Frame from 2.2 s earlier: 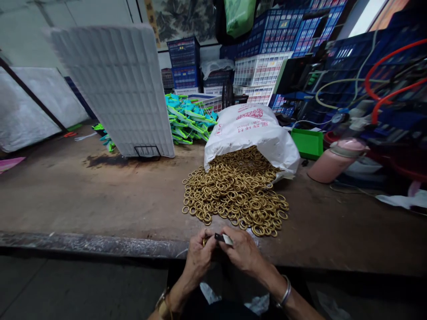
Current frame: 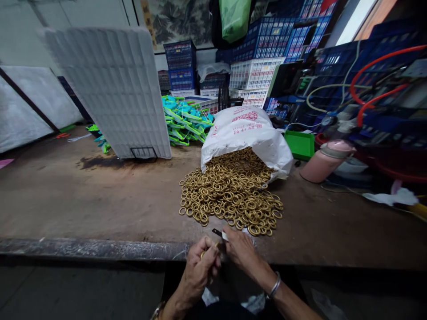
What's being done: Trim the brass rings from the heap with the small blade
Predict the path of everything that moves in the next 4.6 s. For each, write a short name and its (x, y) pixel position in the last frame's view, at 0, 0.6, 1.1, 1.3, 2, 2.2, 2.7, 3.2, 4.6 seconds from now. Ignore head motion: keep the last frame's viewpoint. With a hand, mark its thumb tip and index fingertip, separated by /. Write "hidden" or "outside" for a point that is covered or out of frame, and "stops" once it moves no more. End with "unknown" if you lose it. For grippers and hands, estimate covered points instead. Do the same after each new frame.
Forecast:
small blade with white-wrapped handle: (221, 234) (230, 221) (232, 220) (229, 224) (228, 224) (228, 224) (229, 229) (221, 238) (229, 215)
bunch of brass rings: hidden (203, 258) (206, 251) hidden hidden hidden hidden hidden (204, 246)
brass ring: hidden hidden (226, 222) (220, 228) (216, 227) (214, 230) (217, 234) (214, 238) hidden
left hand: (215, 243)/(215, 254) (209, 241)/(212, 238) (210, 230)/(210, 239) (215, 223)/(215, 226) (216, 229)/(220, 237) (216, 232)/(217, 239) (215, 233)/(214, 243) (216, 234)/(214, 242) (210, 226)/(209, 232)
right hand: (231, 242)/(224, 237) (236, 223)/(234, 221) (229, 221)/(225, 221) (222, 224)/(219, 224) unknown

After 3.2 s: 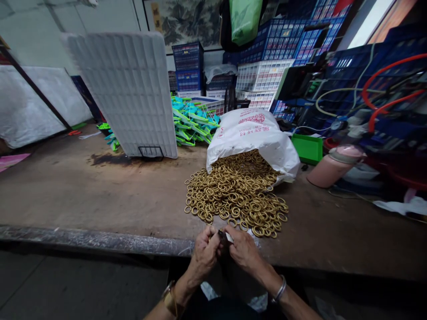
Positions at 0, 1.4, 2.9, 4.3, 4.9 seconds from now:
small blade with white-wrapped handle: (225, 236) (233, 215) (233, 222) (222, 217) (227, 220)
bunch of brass rings: hidden (210, 243) hidden (201, 242) hidden
left hand: (222, 232)/(219, 240) (215, 224)/(214, 230) (219, 222)/(218, 231) (205, 225)/(208, 226) (214, 220)/(216, 225)
right hand: (235, 244)/(223, 239) (233, 217)/(231, 217) (226, 220)/(226, 230) (228, 218)/(225, 217) (217, 218)/(220, 223)

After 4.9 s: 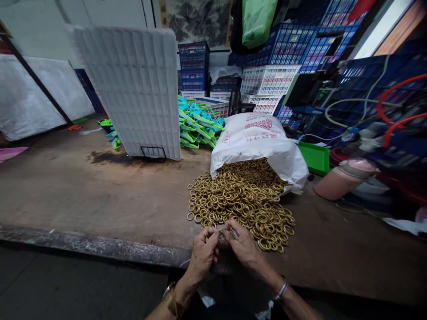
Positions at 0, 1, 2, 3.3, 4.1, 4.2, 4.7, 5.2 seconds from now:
small blade with white-wrapped handle: (233, 232) (225, 238) (226, 229) (232, 226) (229, 232) (230, 228) (215, 223) (219, 225)
bunch of brass rings: hidden hidden (205, 249) hidden hidden hidden (201, 258) (203, 254)
brass ring: hidden hidden hidden (222, 237) (227, 248) (225, 246) hidden hidden
left hand: (219, 231)/(221, 236) (220, 233)/(218, 242) (208, 233)/(212, 236) (222, 237)/(222, 247) (223, 247)/(223, 258) (221, 247)/(222, 258) (206, 237)/(210, 238) (209, 236)/(206, 240)
right hand: (223, 229)/(226, 235) (233, 243)/(222, 239) (233, 233)/(228, 227) (223, 229)/(226, 241) (237, 240)/(230, 236) (238, 237)/(231, 233) (222, 226)/(216, 221) (227, 230)/(220, 223)

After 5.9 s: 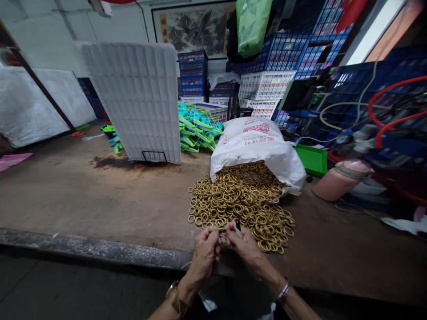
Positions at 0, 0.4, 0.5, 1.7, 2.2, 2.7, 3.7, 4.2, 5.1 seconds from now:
small blade with white-wrapped handle: (238, 228) (233, 233) (234, 234) (243, 224) (234, 210) (241, 216) (245, 239) (250, 244) (244, 244)
brass ring: (223, 236) (221, 234) (222, 235) (237, 297) hidden hidden hidden hidden hidden
brass ring: hidden hidden hidden hidden hidden hidden (236, 240) (238, 252) (245, 265)
left hand: (218, 229)/(220, 233) (223, 238)/(226, 243) (223, 237)/(225, 245) (237, 296)/(234, 305) unknown
right hand: (227, 229)/(228, 235) (223, 230)/(228, 240) (223, 230)/(228, 241) (251, 231)/(244, 226) (242, 212)/(239, 209) (242, 219)/(238, 215) (236, 236)/(238, 245) (241, 244)/(241, 253) (253, 253)/(243, 245)

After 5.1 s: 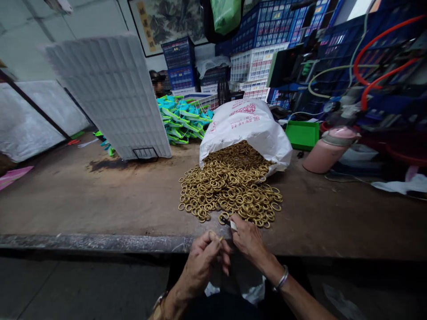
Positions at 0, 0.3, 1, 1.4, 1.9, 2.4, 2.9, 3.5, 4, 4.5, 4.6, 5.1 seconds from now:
small blade with white-wrapped handle: (231, 224) (219, 221) (219, 227) (222, 226) (231, 223) (234, 220) (228, 224) (227, 225) (228, 233) (227, 226) (224, 220) (220, 216)
brass ring: hidden hidden hidden hidden (219, 230) (225, 241) (220, 238) (218, 235) (216, 232) (218, 241) (214, 236) hidden
left hand: (219, 240)/(223, 251) (208, 234)/(211, 231) (209, 229)/(209, 232) (210, 229)/(209, 230) (217, 234)/(223, 229) (217, 241)/(226, 240) (214, 241)/(220, 241) (218, 234)/(221, 249) (215, 233)/(218, 242) (216, 240)/(220, 249) (210, 234)/(217, 245) (200, 229)/(203, 241)
right hand: (239, 230)/(230, 225) (225, 224)/(223, 219) (224, 230)/(220, 226) (228, 230)/(223, 225) (220, 232)/(225, 236) (226, 235)/(229, 237) (221, 230)/(223, 241) (218, 228)/(221, 245) (225, 234)/(225, 241) (237, 231)/(229, 227) (233, 225)/(227, 221) (226, 218)/(226, 214)

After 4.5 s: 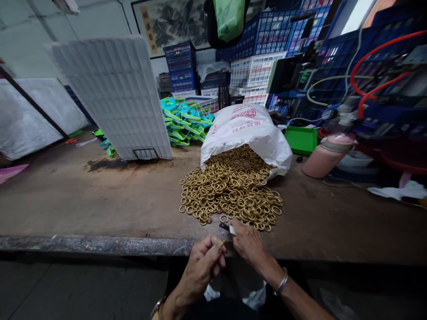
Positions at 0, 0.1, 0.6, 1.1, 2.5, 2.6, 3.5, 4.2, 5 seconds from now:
small blade with white-wrapped handle: (228, 228) (226, 223) (222, 218) (226, 236) (220, 238) (220, 238) (209, 214) (208, 211) (204, 208)
bunch of brass rings: hidden hidden (202, 252) hidden hidden hidden (196, 255) (194, 249) (195, 249)
brass ring: hidden hidden hidden (217, 234) (211, 236) (211, 236) (201, 237) hidden hidden
left hand: (220, 243)/(223, 252) (214, 236)/(220, 248) (203, 232)/(206, 243) (214, 232)/(217, 238) (217, 234)/(213, 242) (216, 234)/(212, 241) (198, 232)/(200, 235) (197, 228)/(197, 239) (198, 227)/(199, 237)
right hand: (239, 234)/(231, 230) (235, 228)/(228, 224) (227, 220)/(227, 217) (219, 235)/(223, 238) (232, 246)/(219, 238) (232, 245)/(218, 237) (216, 217)/(210, 210) (215, 216)/(209, 210) (207, 210)/(204, 208)

